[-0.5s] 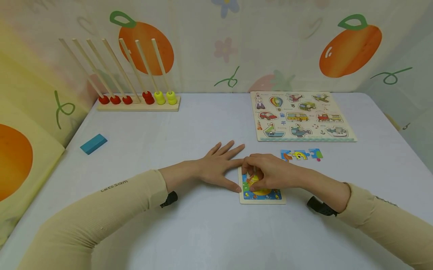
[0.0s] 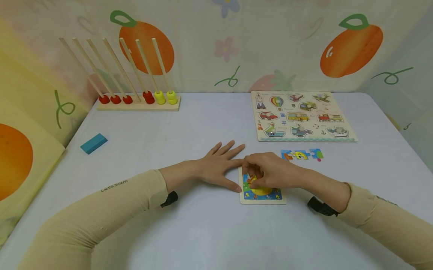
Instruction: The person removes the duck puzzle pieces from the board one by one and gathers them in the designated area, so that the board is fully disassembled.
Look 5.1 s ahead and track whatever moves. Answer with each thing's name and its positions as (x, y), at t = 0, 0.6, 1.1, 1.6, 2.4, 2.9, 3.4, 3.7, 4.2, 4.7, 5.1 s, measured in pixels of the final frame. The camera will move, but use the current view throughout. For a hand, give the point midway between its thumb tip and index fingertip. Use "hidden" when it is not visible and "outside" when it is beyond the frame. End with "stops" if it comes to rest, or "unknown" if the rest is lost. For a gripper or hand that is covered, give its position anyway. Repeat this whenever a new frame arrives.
blue and orange duck puzzle edge piece: (249, 180) (249, 180) (249, 180) (254, 168) (282, 160) (289, 164) (289, 169) stops
right hand: (243, 181) (242, 179) (242, 178) (248, 165) (277, 158) (283, 162) (284, 166) (284, 166) (285, 167) (284, 166) (279, 164)

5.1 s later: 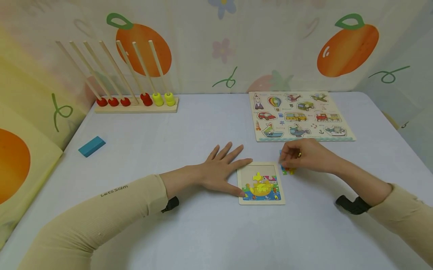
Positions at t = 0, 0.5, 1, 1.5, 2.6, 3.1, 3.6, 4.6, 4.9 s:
yellow duck puzzle center piece: (260, 183) (260, 183) (260, 183) (260, 183) (260, 183) (260, 181) (260, 181) (260, 179) (265, 174)
right hand: (277, 164) (263, 173) (256, 178) (255, 181) (255, 181) (255, 181) (254, 183) (255, 175) (260, 169)

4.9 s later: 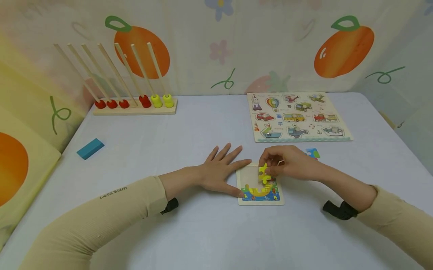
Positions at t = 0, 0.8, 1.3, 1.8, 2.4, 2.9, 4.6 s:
yellow duck puzzle center piece: (264, 174) (286, 164) (297, 162) (302, 166) (302, 167) (302, 167) (303, 172)
right hand: (259, 170) (281, 160) (292, 157) (296, 161) (295, 163) (294, 163) (281, 166)

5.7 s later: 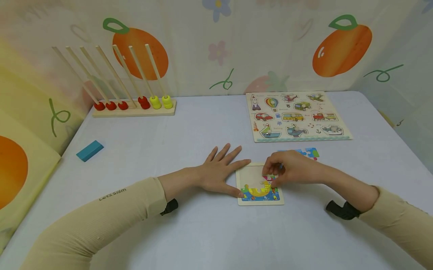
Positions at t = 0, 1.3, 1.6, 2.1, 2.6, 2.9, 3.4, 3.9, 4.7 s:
pink and yellow duck puzzle edge piece: (269, 180) (270, 181) (270, 181) (270, 180) (270, 180) (269, 180) (269, 178) (274, 171) (296, 158)
right hand: (264, 181) (262, 185) (262, 185) (262, 185) (262, 184) (261, 183) (262, 180) (268, 169) (289, 158)

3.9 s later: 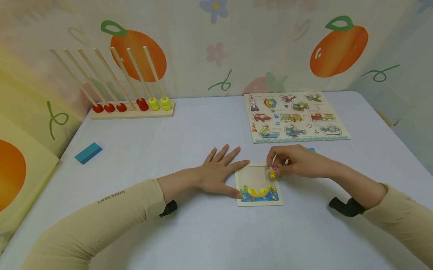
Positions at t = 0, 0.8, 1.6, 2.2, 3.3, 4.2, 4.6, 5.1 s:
pink and yellow duck puzzle edge piece: (273, 172) (295, 158) (309, 158) (315, 163) stops
right hand: (266, 169) (287, 158) (302, 158) (307, 161) (310, 163) (312, 163) (306, 161) (288, 163)

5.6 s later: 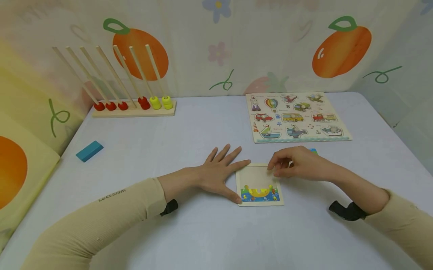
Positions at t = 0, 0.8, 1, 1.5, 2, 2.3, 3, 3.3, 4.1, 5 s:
blue and green duck puzzle corner piece: (247, 196) (247, 196) (247, 196) (247, 195) (247, 196) (247, 196) (247, 195) (248, 194) (259, 177) (281, 173)
right hand: (267, 173) (244, 186) (243, 190) (244, 194) (244, 194) (244, 193) (245, 194) (244, 188) (256, 170) (277, 167)

